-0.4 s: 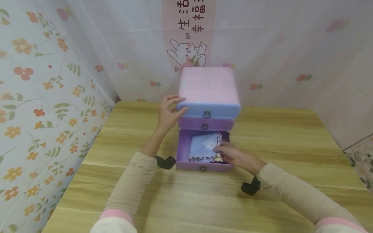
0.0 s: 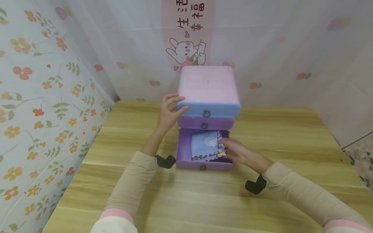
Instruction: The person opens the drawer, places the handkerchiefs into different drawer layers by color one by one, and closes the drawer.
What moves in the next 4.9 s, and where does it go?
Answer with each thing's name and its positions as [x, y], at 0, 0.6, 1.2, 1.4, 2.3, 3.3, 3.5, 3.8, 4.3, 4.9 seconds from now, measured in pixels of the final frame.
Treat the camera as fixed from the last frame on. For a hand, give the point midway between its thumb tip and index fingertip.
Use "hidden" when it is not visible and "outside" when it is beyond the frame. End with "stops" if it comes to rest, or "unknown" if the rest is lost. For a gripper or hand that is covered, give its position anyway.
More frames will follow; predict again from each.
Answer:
purple plastic drawer: [204, 150] [204, 150] [204, 150] [204, 150] [204, 150] [204, 150] [204, 150] [204, 150] [203, 149] [205, 140]
right hand: [219, 142] [223, 140] [222, 142] [219, 151] [210, 173] [206, 173] [204, 173] [199, 173] [197, 170] [200, 152]

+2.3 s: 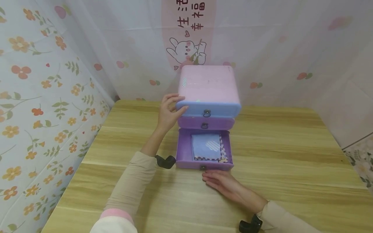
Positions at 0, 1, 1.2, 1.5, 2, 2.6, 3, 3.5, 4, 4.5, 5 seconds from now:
purple plastic drawer: [204, 150] [204, 150] [204, 150] [204, 150] [203, 150] [205, 140] [204, 138] [205, 135] [204, 134] [204, 133] hidden
right hand: [210, 174] [206, 174] [204, 174] [199, 173] [196, 170] [200, 152] [201, 146] [201, 140] stops

